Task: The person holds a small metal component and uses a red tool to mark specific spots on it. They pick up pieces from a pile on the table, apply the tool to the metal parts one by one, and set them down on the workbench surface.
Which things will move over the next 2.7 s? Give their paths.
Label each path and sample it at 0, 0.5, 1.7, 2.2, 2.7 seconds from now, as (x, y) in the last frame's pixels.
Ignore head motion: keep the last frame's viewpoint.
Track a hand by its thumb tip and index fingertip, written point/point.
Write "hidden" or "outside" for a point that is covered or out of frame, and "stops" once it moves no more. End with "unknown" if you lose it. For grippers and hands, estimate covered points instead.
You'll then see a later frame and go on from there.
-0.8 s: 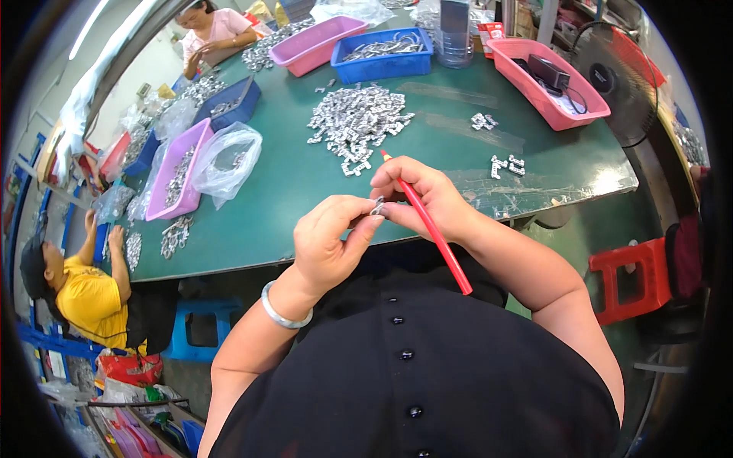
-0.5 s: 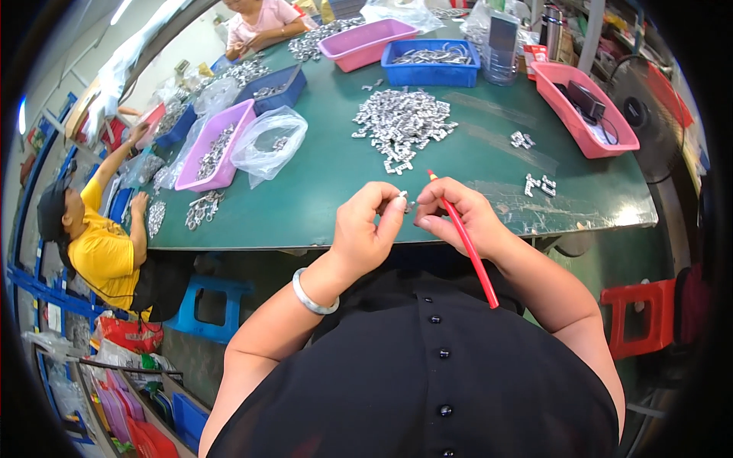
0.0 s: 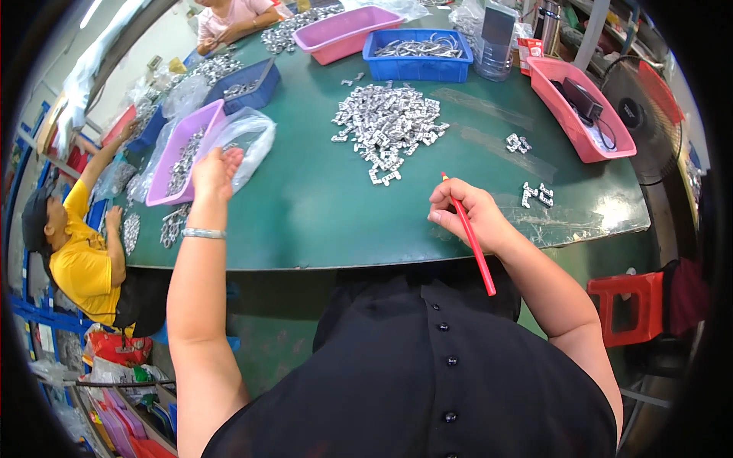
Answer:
red marking pencil: (471, 235) (459, 196) (449, 192) stops
left hand: (222, 142)/(227, 146) (369, 166)/(381, 151) (385, 187)/(383, 155) (384, 183)/(386, 163) (382, 181)/(387, 169)
right hand: (436, 216)/(437, 202) (420, 174)/(425, 168) (407, 176)/(410, 160) stops

